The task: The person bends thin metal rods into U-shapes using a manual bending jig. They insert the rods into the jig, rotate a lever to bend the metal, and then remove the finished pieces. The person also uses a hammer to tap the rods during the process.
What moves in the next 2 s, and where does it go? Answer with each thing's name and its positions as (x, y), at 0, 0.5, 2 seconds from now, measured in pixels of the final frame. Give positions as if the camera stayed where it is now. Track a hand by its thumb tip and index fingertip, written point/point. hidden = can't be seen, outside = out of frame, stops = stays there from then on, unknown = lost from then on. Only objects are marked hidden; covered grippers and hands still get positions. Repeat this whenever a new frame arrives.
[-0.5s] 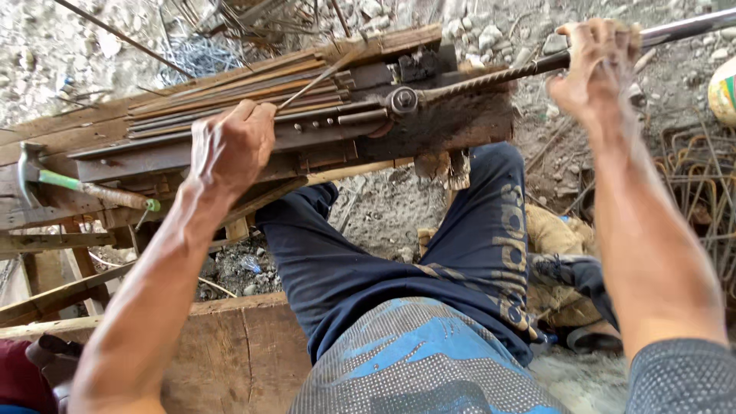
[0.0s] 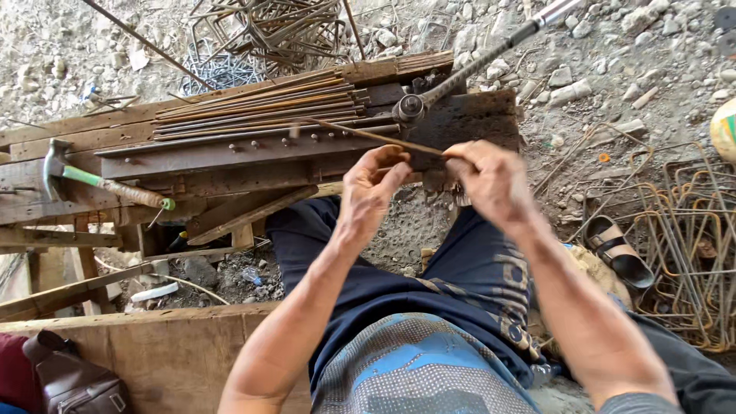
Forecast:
thin rusty metal rod: (377, 137) (427, 115) (456, 120)
left hand: (412, 168)/(407, 149) (337, 136)/(336, 121) (350, 143)/(349, 132)
right hand: (445, 166)/(442, 160) (499, 119)/(492, 116) (522, 44)/(524, 36)

